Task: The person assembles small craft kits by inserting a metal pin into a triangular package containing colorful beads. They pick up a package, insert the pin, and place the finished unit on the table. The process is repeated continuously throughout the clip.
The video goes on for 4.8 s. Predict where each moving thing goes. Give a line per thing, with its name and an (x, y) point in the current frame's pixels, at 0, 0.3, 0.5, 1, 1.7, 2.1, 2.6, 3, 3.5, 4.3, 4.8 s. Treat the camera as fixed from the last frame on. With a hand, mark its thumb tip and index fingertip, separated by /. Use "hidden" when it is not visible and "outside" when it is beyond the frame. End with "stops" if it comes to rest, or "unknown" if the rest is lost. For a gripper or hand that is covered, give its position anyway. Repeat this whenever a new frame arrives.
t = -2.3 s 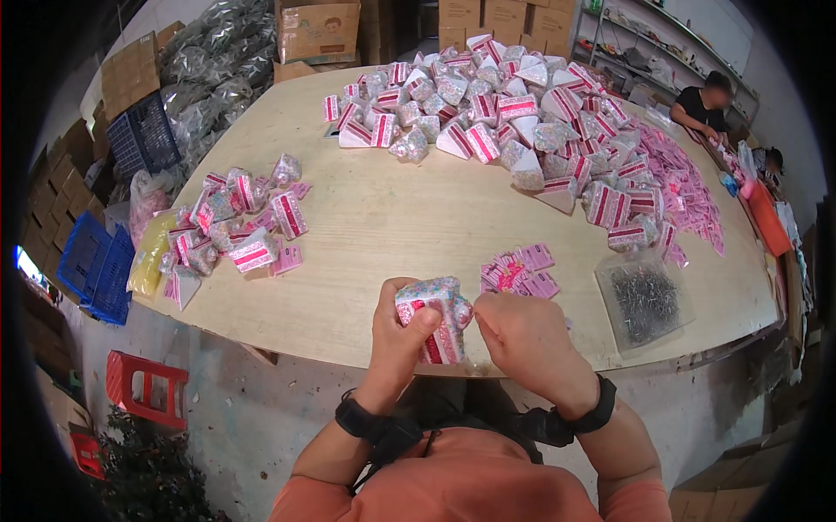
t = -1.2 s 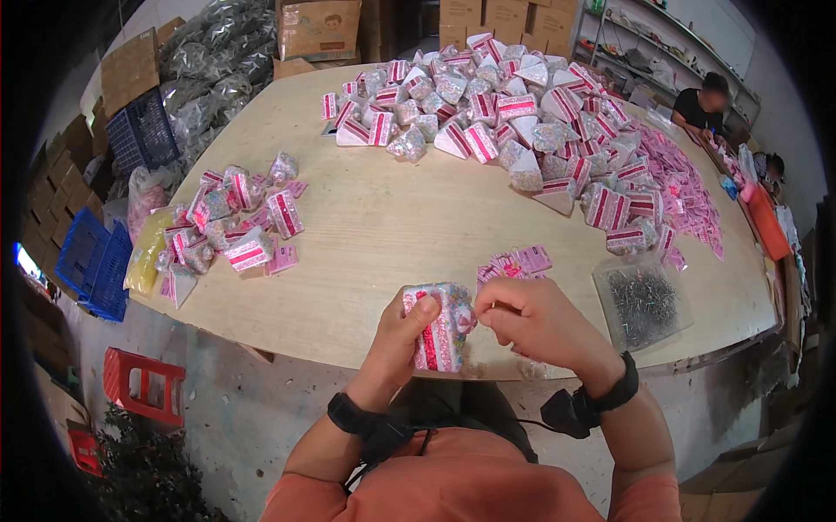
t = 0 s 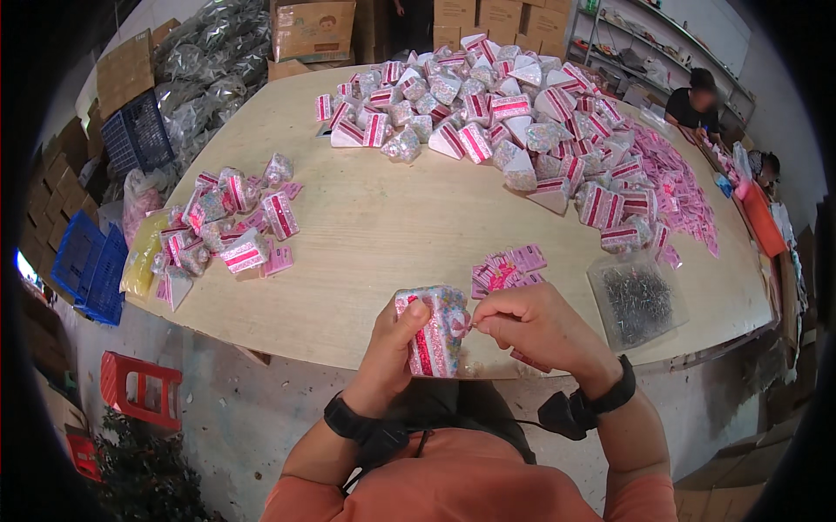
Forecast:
wrapped cake-slice package with pink stripes: (432, 331) (432, 331) (433, 330) (434, 329) (432, 324) (432, 318) (428, 316) (423, 316) (422, 322) (451, 307) (420, 326)
left hand: (420, 297)/(443, 295) (417, 297)/(448, 297) (420, 297)/(445, 295) (423, 298)/(444, 294) (430, 302)/(424, 292) (440, 304)/(418, 285) (435, 300)/(416, 284) (430, 307)/(408, 285) (427, 309)/(410, 289) (460, 306)/(430, 281) (411, 301)/(418, 296)
right hand: (486, 325)/(483, 330) (488, 321)/(481, 325) (489, 320)/(479, 324) (491, 321)/(481, 324) (477, 314)/(477, 317) (478, 312)/(481, 315) (470, 313)/(475, 314) (466, 312)/(472, 317) (465, 322)/(468, 320) (492, 311)/(493, 321) (467, 332)/(468, 328)

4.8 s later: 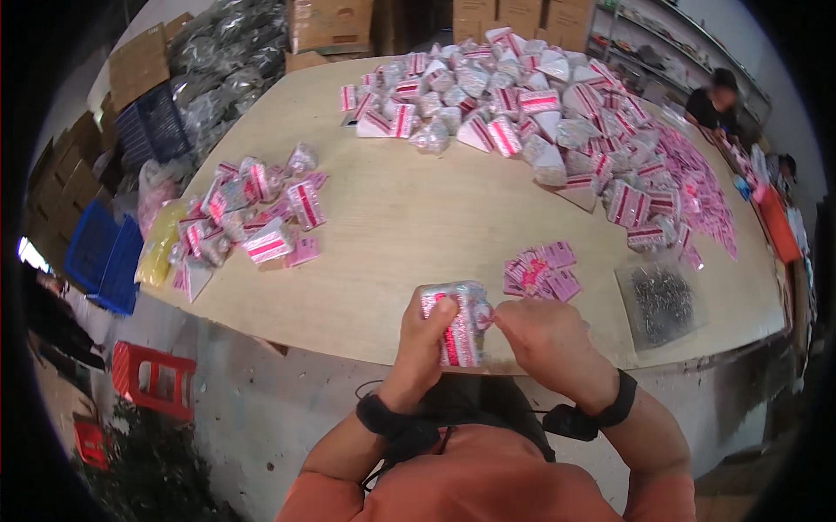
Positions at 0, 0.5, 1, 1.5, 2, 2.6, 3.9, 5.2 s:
wrapped cake-slice package with pink stripes: (456, 322) (467, 323) (469, 325) (474, 325) (473, 322) (477, 324) (478, 329) (480, 331)
single pink hang tag: (552, 358) (544, 363) (557, 366) (574, 367) (558, 362) (561, 370) (573, 376) hidden
left hand: (450, 297)/(454, 291) (452, 292)/(476, 291) (449, 293)/(477, 291) (460, 304)/(476, 290) (454, 293)/(480, 287) (460, 301)/(478, 290) (466, 313)/(475, 292) (468, 313)/(478, 294)
right hand: (506, 329)/(507, 325) (524, 320)/(505, 309) (528, 334)/(514, 336) (531, 329)/(524, 334) (535, 327)/(521, 322) (536, 348)/(530, 341) (535, 338)/(529, 341) (536, 330)/(526, 337)

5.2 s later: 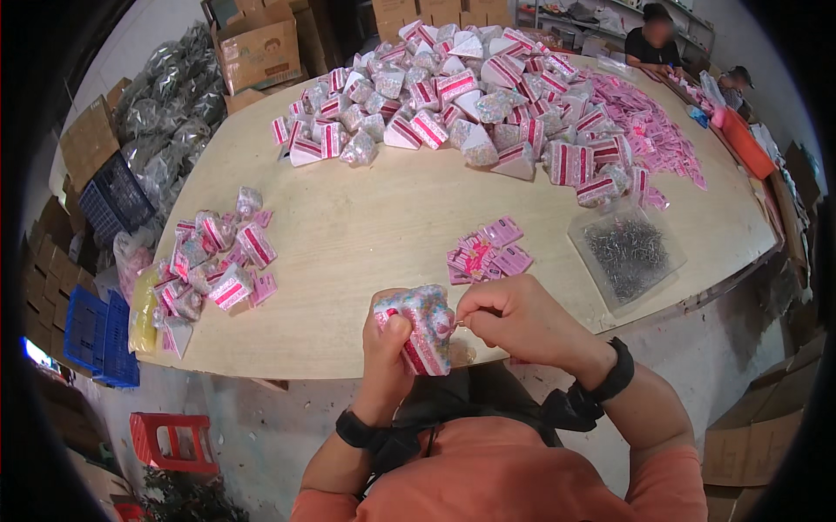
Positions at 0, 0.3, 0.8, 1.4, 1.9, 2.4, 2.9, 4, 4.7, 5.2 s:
wrapped cake-slice package with pink stripes: (418, 329) (422, 330) (424, 328) (423, 321) (422, 317) (443, 321) (337, 274) (226, 240) stops
single pink hang tag: hidden hidden (530, 354) hidden hidden (511, 340) (374, 289) hidden hidden hidden
left hand: (394, 315)/(414, 293) (389, 305)/(430, 295) (395, 297)/(433, 293) (407, 293)/(427, 286) (421, 306)/(406, 285) (431, 302)/(429, 291) (294, 250)/(324, 243) (363, 273)/(363, 263) (451, 162)/(443, 161) (493, 152)/(456, 148)
right hand: (471, 316)/(464, 325) (473, 315)/(463, 322) (475, 318)/(471, 320) (473, 305)/(468, 306) (470, 305)/(468, 306) (472, 317)/(468, 298) (463, 312)/(460, 303) (635, 259)/(636, 255) (623, 248)/(623, 253) (538, 302)/(537, 303)

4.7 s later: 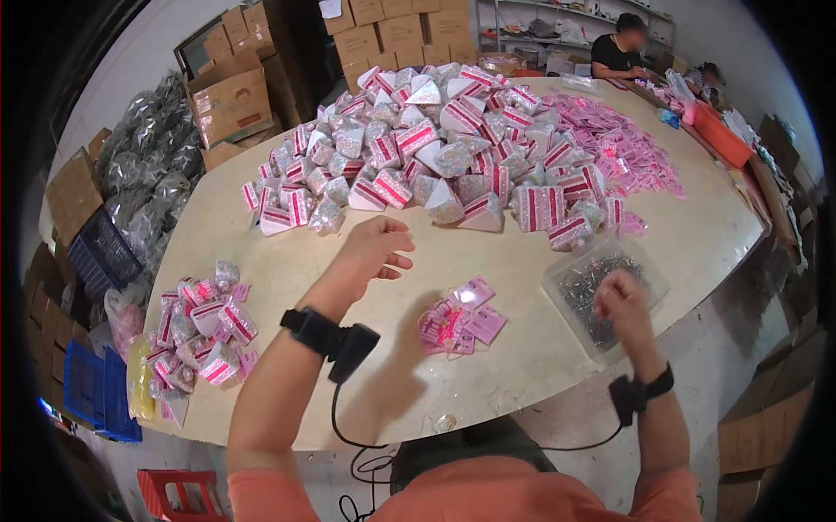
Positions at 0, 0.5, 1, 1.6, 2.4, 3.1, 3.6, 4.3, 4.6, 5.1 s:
wrapped cake-slice package with pink stripes: (443, 202) (437, 195) (398, 247) (408, 249) stops
bunch of pink tags with strings: (461, 318) (461, 318) (461, 318) (472, 317) (467, 318) (464, 319) (466, 330) (466, 339) (468, 339) (475, 339)
left hand: (411, 232)/(404, 229) (460, 203)/(423, 202) (393, 243)/(393, 246) (465, 312)/(453, 305) (442, 279)/(439, 284) (426, 294)/(423, 298) (433, 299)/(433, 303) (460, 310)/(463, 315) (461, 318)/(469, 316) (467, 336)/(464, 324)
right hand: (600, 292)/(600, 297) (517, 356)/(516, 356) (517, 351)/(516, 352) (516, 350)/(516, 349) (522, 329)/(520, 333) (472, 307)/(472, 312) (483, 296)/(483, 300) (474, 316)/(472, 314) (477, 309)/(471, 303) (489, 302)/(485, 302)

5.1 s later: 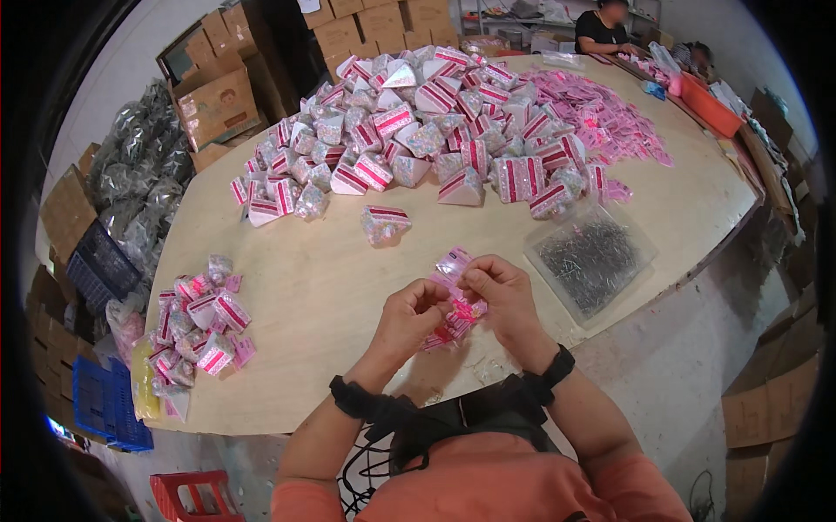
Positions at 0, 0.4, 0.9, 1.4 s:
bunch of pink tags with strings: (453, 305) (460, 286) (456, 294) (447, 304)
left hand: (449, 306)/(446, 294) (462, 323)/(460, 289) (449, 328)/(433, 283) (457, 341)/(443, 299)
right hand: (469, 270)/(465, 270) (506, 280)/(507, 281) (493, 283)/(494, 285) (465, 286)/(462, 285)

